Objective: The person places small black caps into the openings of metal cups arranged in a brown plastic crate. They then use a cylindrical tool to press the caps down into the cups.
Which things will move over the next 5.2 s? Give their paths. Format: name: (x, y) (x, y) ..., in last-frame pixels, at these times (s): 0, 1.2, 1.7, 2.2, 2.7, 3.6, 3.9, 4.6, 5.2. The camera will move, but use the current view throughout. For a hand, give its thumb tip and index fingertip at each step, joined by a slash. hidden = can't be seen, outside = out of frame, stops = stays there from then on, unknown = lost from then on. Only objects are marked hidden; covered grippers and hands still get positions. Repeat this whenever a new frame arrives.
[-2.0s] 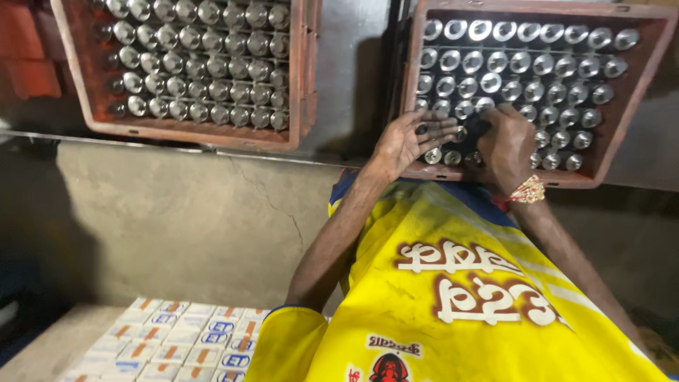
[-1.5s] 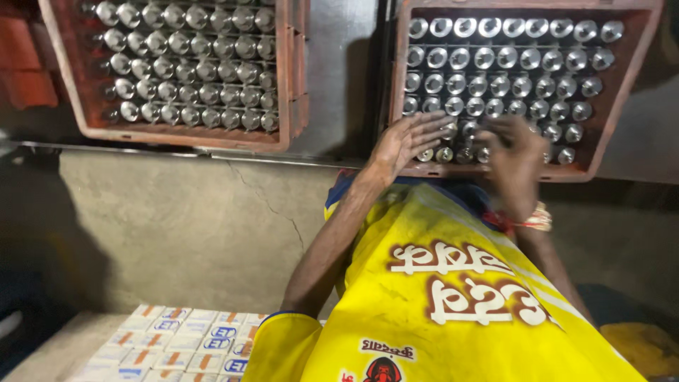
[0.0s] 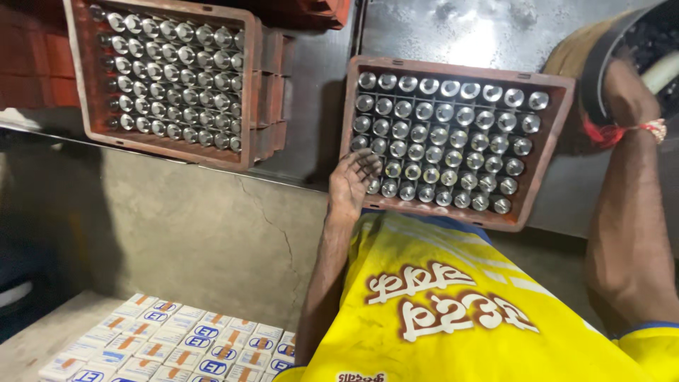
handful of small black caps: hidden (554, 120) (387, 162) (385, 146) (373, 151) (377, 148) (384, 149) (378, 151) (386, 153)
left hand: (352, 155)/(367, 152) (441, 115)/(466, 116) (388, 135)/(414, 142) (378, 124)/(396, 130) (366, 130)/(382, 135) (372, 126)/(392, 129) (381, 131)/(398, 135) (374, 130)/(385, 136) (386, 129)/(413, 129)
right hand: (596, 38)/(592, 26) (594, 94)/(570, 102) (385, 175)/(391, 170) (388, 176)/(395, 168) (473, 182)/(477, 178) (449, 160)/(459, 156) (374, 175)/(380, 163) (483, 186)/(485, 187) (395, 168)/(400, 157)

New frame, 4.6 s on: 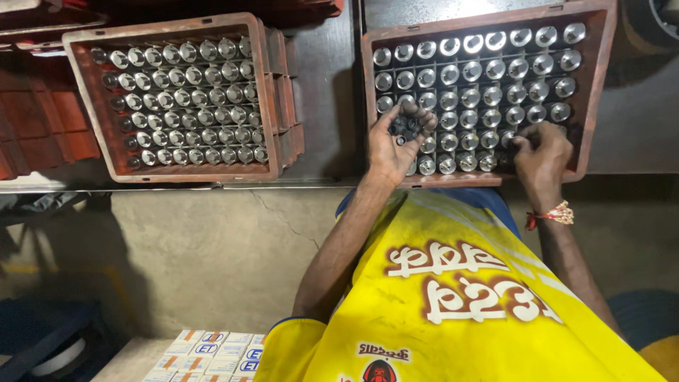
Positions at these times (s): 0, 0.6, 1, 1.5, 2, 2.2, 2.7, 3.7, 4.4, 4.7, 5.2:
handful of small black caps: (405, 127) (416, 127) (418, 129) (403, 126) (398, 124) (395, 123) (389, 126) (406, 132) (382, 157) (358, 162) (356, 156)
left hand: (396, 107)/(410, 111) (410, 103)/(440, 95) (413, 108)/(441, 105) (397, 108)/(421, 105) (389, 105)/(412, 101) (386, 105)/(408, 101) (380, 109)/(403, 103) (396, 116)/(416, 112) (371, 143)/(391, 135) (346, 148)/(364, 141) (346, 141)/(365, 136)
right hand: (522, 140)/(525, 141) (432, 138)/(436, 125) (497, 139)/(496, 131) (546, 131)/(549, 130) (463, 119)/(462, 110) (463, 105)/(472, 104) (546, 118)/(558, 114) (566, 139)/(564, 123) (401, 171)/(397, 159) (416, 171)/(421, 165) (412, 199)/(402, 187)

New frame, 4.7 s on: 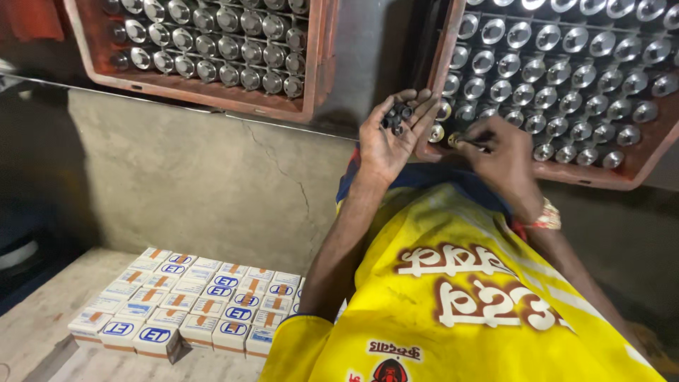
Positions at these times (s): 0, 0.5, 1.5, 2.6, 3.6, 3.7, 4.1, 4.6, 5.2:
handful of small black caps: (398, 116) (396, 109) (412, 116) (430, 122) (442, 125) (443, 126) (439, 121) (434, 116) (451, 119)
left hand: (388, 96)/(411, 93) (389, 87)/(413, 87) (414, 95)/(443, 92) (434, 100)/(466, 104) (443, 101)/(468, 104) (447, 101)/(473, 105) (444, 96)/(476, 99) (439, 92)/(473, 95) (455, 92)/(484, 94)
right hand: (459, 141)/(467, 135) (443, 169)/(437, 154) (465, 144)/(477, 136) (490, 132)/(492, 122) (465, 132)/(466, 121) (468, 134)/(471, 126) (496, 144)/(515, 140) (520, 141)/(523, 134) (474, 130)/(478, 117)

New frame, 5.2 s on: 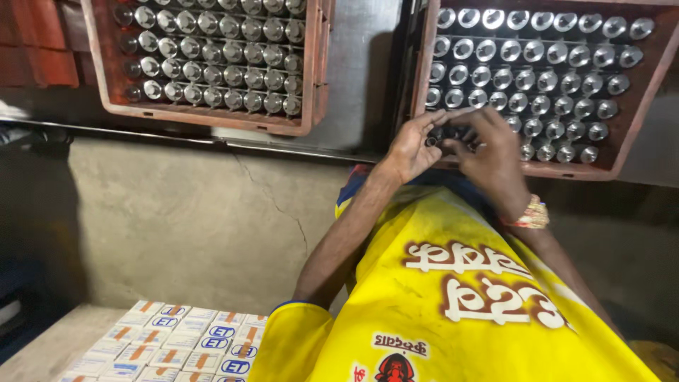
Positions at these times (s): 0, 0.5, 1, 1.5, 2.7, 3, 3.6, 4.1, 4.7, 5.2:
handful of small black caps: (437, 135) (432, 136) (436, 131) (443, 128) (447, 132) (444, 131) (441, 129) (440, 130) (460, 138) (452, 132)
left hand: (438, 110)/(464, 110) (441, 113)/(470, 118) (442, 106)/(472, 111) (448, 104)/(469, 107) (451, 109)/(478, 118) (448, 109)/(475, 116) (449, 106)/(478, 113) (450, 106)/(479, 112) (463, 110)/(482, 119) (466, 100)/(495, 116)
right hand: (459, 138)/(461, 126) (514, 151)/(519, 143) (520, 142)/(523, 132) (458, 135)/(465, 122) (532, 149)/(539, 150) (534, 134)/(547, 139) (546, 148)/(552, 143) (538, 159)/(552, 160) (482, 142)/(479, 126) (562, 163)/(572, 162)

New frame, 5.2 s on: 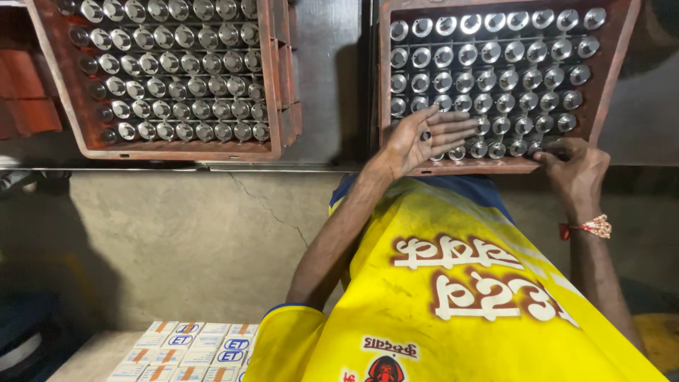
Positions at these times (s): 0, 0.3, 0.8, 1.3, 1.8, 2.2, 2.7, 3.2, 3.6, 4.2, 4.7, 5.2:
cream cylindrical pressing tool: hidden hidden hidden hidden hidden outside outside outside outside (563, 29) (360, 40) (345, 53)
left hand: (435, 104)/(465, 116) (433, 103)/(463, 115) (439, 108)/(469, 124) (428, 111)/(453, 122) (425, 108)/(447, 116) (428, 100)/(452, 107) (412, 101)/(428, 98) (389, 132)/(361, 120) (378, 118)/(366, 115) (407, 116)/(390, 107) (416, 114)/(398, 101) (416, 112)/(398, 98)
right hand: (540, 153)/(550, 151) (551, 131)/(551, 132) (440, 146)/(442, 132) (582, 149)/(581, 142) (559, 147)/(561, 146) (541, 164)/(546, 150) outside outside outside (601, 45)/(602, 36) outside outside

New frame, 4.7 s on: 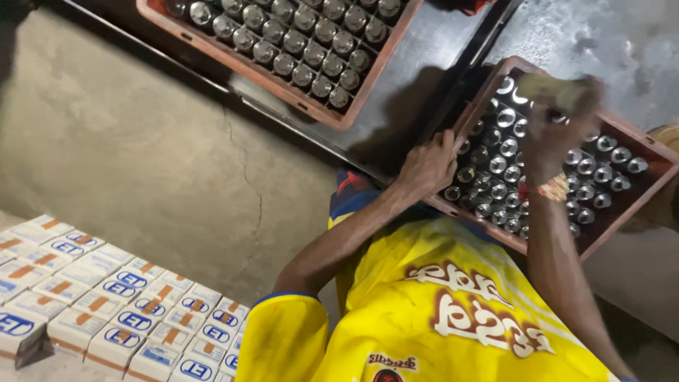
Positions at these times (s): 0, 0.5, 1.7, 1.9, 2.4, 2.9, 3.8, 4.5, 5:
cream cylindrical pressing tool: (552, 91) (567, 99) (636, 112) outside outside outside outside outside (667, 179)
left hand: (455, 161)/(447, 142) (456, 160)/(449, 140) (444, 165)/(434, 144) (445, 160)/(435, 142) (444, 156)/(433, 140) stops
right hand: (543, 87)/(577, 68) (564, 99)/(591, 86) (575, 128)/(593, 122) (656, 142)/outside (645, 147)/(663, 149) (652, 160)/(662, 154) outside (642, 185)/(660, 188) (609, 164)/(647, 155)

